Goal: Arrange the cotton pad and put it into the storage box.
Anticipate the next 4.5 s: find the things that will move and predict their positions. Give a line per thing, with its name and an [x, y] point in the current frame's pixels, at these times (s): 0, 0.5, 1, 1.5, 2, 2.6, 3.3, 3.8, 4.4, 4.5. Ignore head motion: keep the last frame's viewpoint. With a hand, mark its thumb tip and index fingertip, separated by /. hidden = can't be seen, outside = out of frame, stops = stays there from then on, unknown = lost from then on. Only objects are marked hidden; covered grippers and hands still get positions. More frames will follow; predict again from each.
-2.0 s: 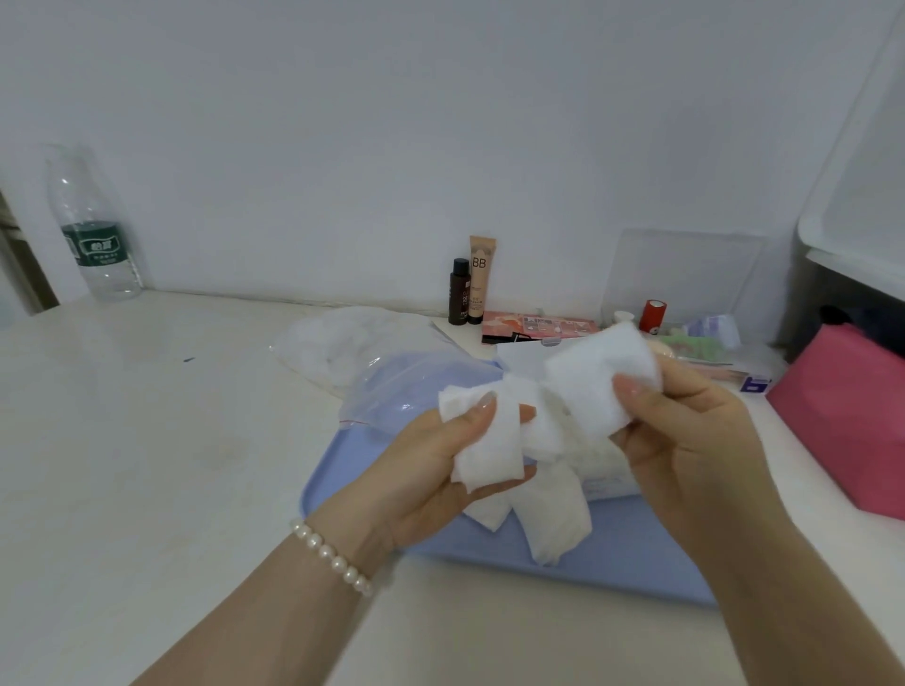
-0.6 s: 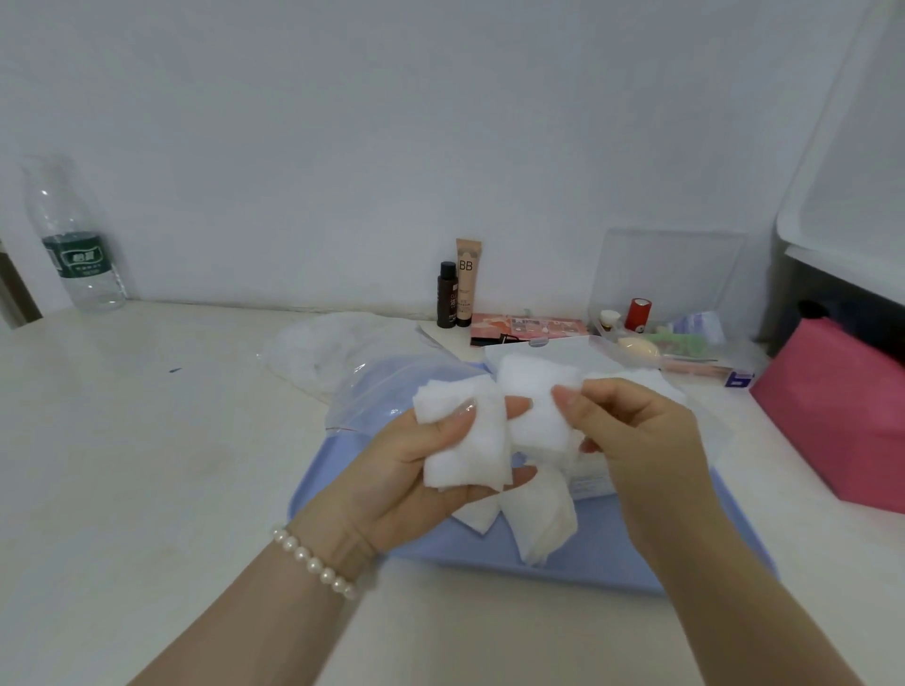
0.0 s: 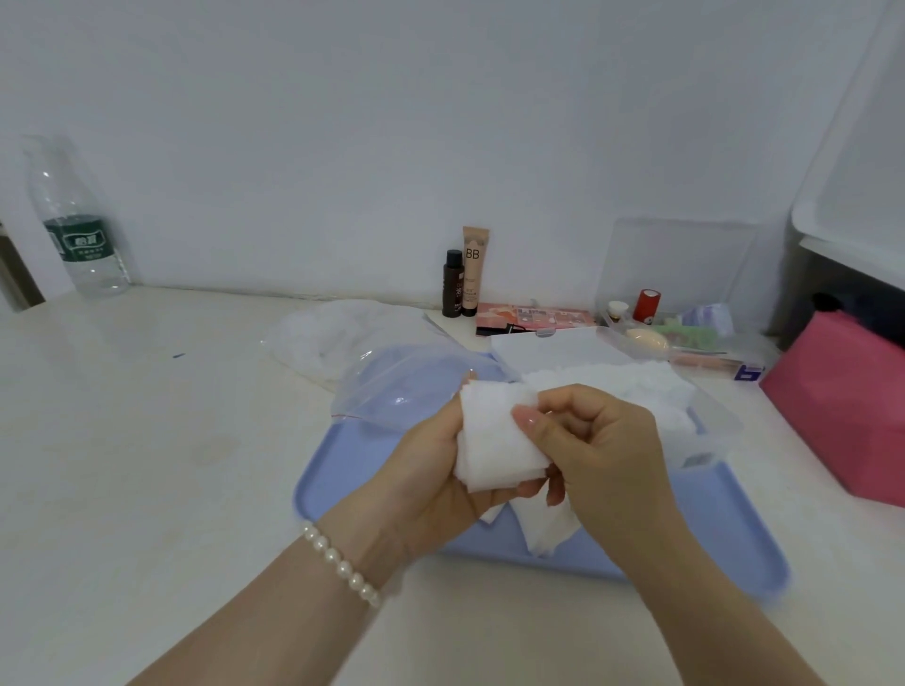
stack of white cotton pads: [498, 440] [447, 402] [441, 408] [470, 432] [475, 423] [473, 425] [458, 412] [480, 442] [494, 433] [494, 432]
creased white cotton pad: [544, 521] [544, 521] [565, 390] [553, 424] [546, 424] [553, 426] [545, 425] [531, 400] [514, 420] [511, 417]
left hand: [484, 373]/[554, 410] [469, 382]/[490, 379] [473, 391]/[498, 388] [510, 424]/[533, 398] [498, 414]/[521, 395] [506, 399]/[528, 387] [512, 415]/[505, 388] [498, 392]/[536, 422] [514, 368]/[540, 406] [554, 446]/[553, 424]
right hand: [518, 405]/[523, 418] [563, 416]/[617, 473] [554, 395]/[572, 412] [562, 386]/[536, 403] [557, 391]/[530, 395] [519, 406]/[561, 350] [568, 390]/[575, 367] [554, 374]/[525, 400] [502, 400]/[526, 423] [496, 394]/[530, 426]

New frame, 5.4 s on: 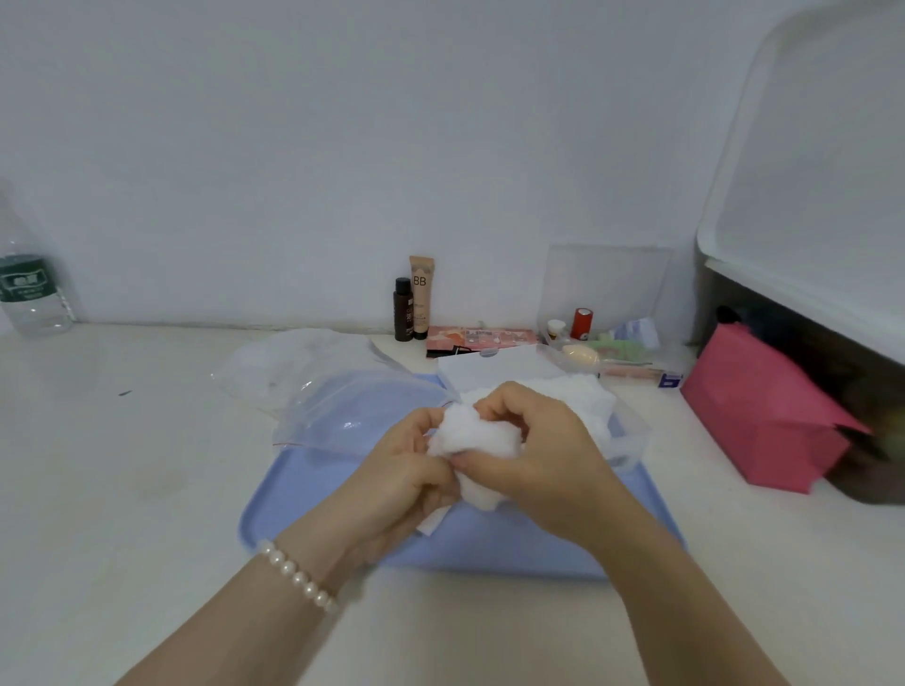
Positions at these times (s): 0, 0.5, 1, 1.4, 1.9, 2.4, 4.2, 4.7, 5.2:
stack of white cotton pads: [477, 447] [638, 378] hidden hidden hidden hidden hidden hidden hidden
clear storage box with hinged lid: [566, 417] [566, 417] [566, 417] [566, 417] [566, 417] [554, 438] stops
clear zip bag with red seal: [325, 390] [325, 390] [325, 390] [325, 390] [325, 390] [325, 390] [282, 355] [316, 365] [337, 354]
left hand: [463, 504]/[480, 437] [610, 449]/[607, 424] [609, 467]/[598, 432] [600, 452]/[585, 413] [609, 448]/[582, 370] [525, 428]/[527, 413] [198, 344]/[228, 271] [238, 353]/[264, 291] [321, 312]/[350, 300]
right hand: [442, 455]/[477, 432] [622, 383]/[644, 370] [612, 412]/[619, 392] [591, 413]/[614, 417] [591, 399]/[589, 407] [654, 345]/[643, 368] unknown

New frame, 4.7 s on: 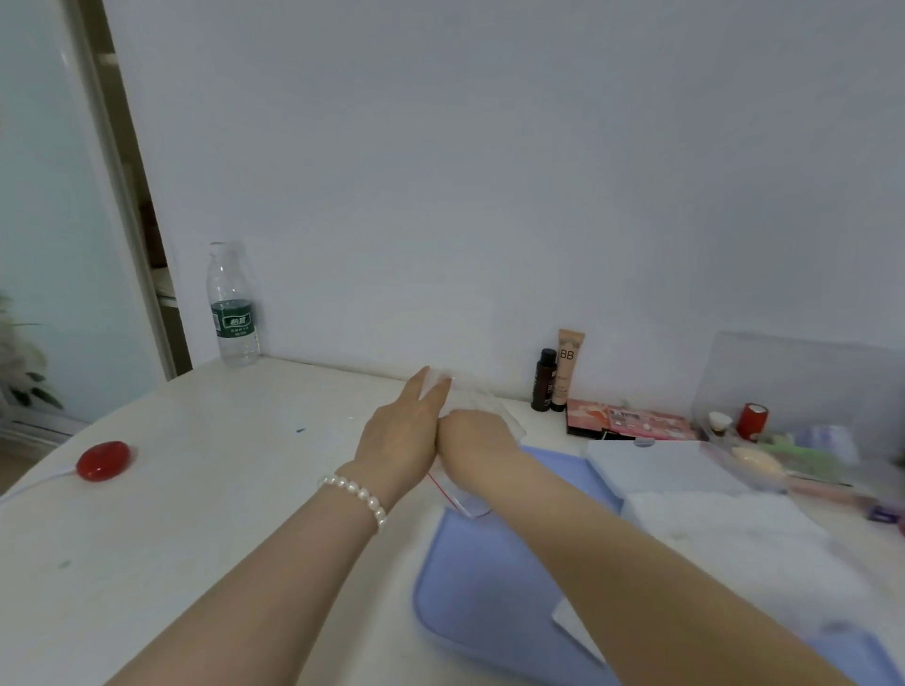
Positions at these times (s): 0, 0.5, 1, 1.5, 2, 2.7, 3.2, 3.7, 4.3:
small bunch of white cotton pads: hidden [644, 476] [664, 512] [627, 528] [632, 532] [619, 522] [654, 513] [629, 525] [628, 528]
clear zip bag with red seal: [467, 431] [505, 433] [486, 431] stops
left hand: [417, 420]/[443, 363] [540, 415]/[560, 402] [665, 536]/[675, 510] [608, 465]/[691, 515] [641, 530]/[694, 515] [605, 500]/[669, 494] [619, 504]/[638, 487] [638, 520]/[665, 504] [642, 504]/[664, 506]
right hand: [459, 449]/[449, 437] [639, 479]/[636, 481] [711, 504]/[713, 550] [620, 500]/[631, 458] [655, 463]/[646, 468] [660, 559]/[651, 497] [682, 514]/[716, 478] [630, 507]/[653, 488] [633, 502]/[640, 473]

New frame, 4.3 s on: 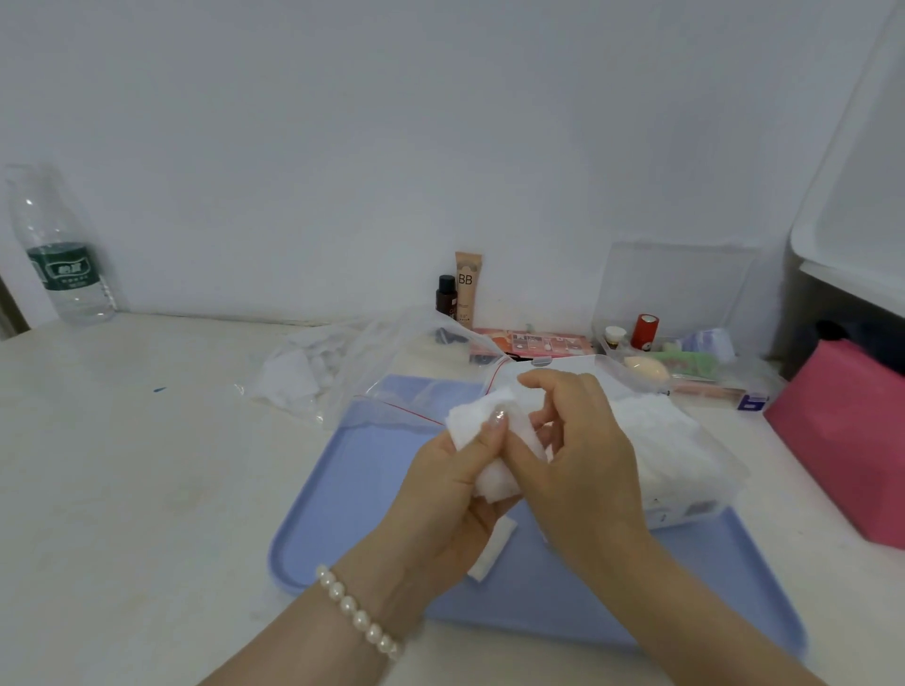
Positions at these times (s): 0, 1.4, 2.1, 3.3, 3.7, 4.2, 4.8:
small bunch of white cotton pads: [496, 443] [757, 409] [725, 428] [699, 436] [699, 442] hidden hidden
clear storage box with hinged lid: [636, 464] [639, 475] [628, 475] [615, 471] stops
left hand: [507, 415]/[538, 416] [714, 423]/[729, 425] [727, 465]/[677, 480] [717, 536]/[669, 490] [723, 487]/[700, 440] [716, 513]/[718, 429] [507, 457]/[496, 474]
right hand: [500, 414]/[509, 384] [761, 398]/[767, 397] [725, 433]/[724, 419] [689, 454]/[711, 443] [701, 441]/[719, 437] [734, 459]/[725, 464] [703, 416]/[731, 426]

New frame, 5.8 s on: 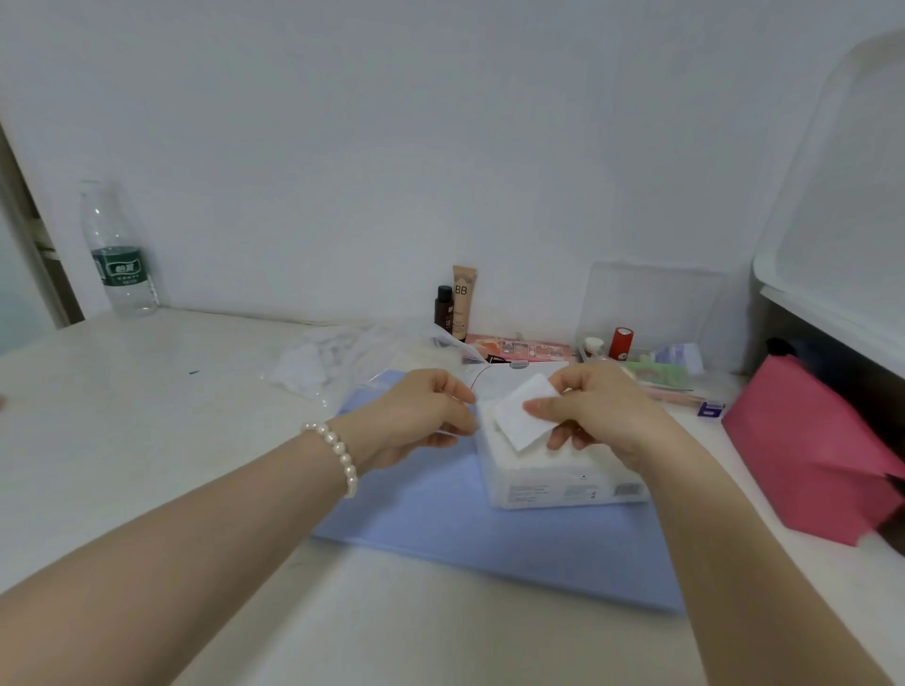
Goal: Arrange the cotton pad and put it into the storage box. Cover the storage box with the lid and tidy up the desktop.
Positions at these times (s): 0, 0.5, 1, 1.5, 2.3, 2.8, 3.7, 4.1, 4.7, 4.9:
thin flat white cotton pad: [526, 412] [537, 422] [543, 421] [538, 409] [511, 436] [525, 438] [518, 448] [516, 449] hidden hidden
left hand: [471, 431]/[473, 405] [487, 446]/[488, 417] [514, 451]/[492, 414] [522, 448]/[519, 462] [495, 430]/[507, 440] [513, 443]/[496, 433] [517, 448]/[508, 445] [525, 429]/[508, 429] [585, 428]/[548, 380] [576, 453]/[540, 391]
right hand: [523, 407]/[533, 410] [536, 417]/[554, 416] [539, 414]/[543, 414] [542, 396]/[553, 405] [528, 440]/[538, 434] [534, 436]/[532, 424] [520, 466]/[524, 450] [522, 473]/[525, 458] [630, 386]/[630, 395] [576, 397]/[610, 391]

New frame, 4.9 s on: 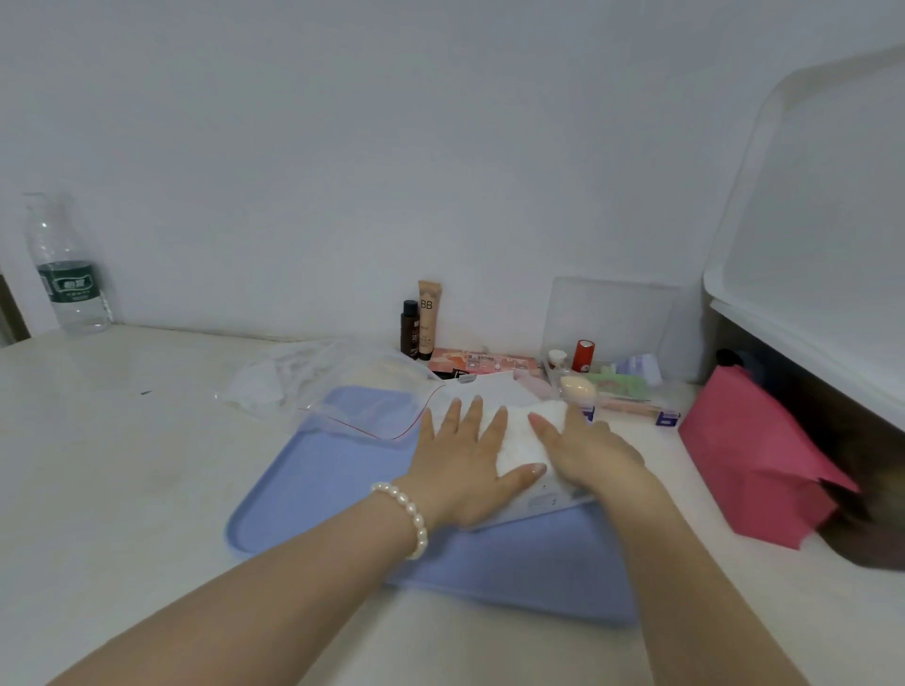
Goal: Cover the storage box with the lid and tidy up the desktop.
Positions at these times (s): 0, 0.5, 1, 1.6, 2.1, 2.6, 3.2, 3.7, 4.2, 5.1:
clear storage box with hinged lid: [520, 464] [454, 479] [452, 481] [471, 477] [481, 483] [484, 485] [483, 477] [478, 469] [474, 410] [461, 411]
clear zip bag with red seal: [332, 388] [332, 388] [332, 388] [332, 388] [332, 388] [332, 388] [332, 388] [332, 388] [332, 388] [255, 281]
left hand: [534, 466]/[501, 404] [434, 392]/[442, 371] [397, 397]/[391, 404] [418, 357]/[428, 398] [402, 367]/[424, 396] [429, 455]/[437, 459] [432, 463]/[432, 458] [441, 492]/[460, 451] [415, 450]/[430, 414] [245, 236]/[241, 259]
right hand: [535, 410]/[570, 403] [457, 429]/[487, 386] [458, 397]/[457, 389] [553, 388]/[539, 401] [583, 393]/[568, 411] [536, 462]/[531, 448] [541, 467]/[537, 450] [473, 475]/[476, 515] [467, 437]/[472, 400] [336, 293]/[336, 208]

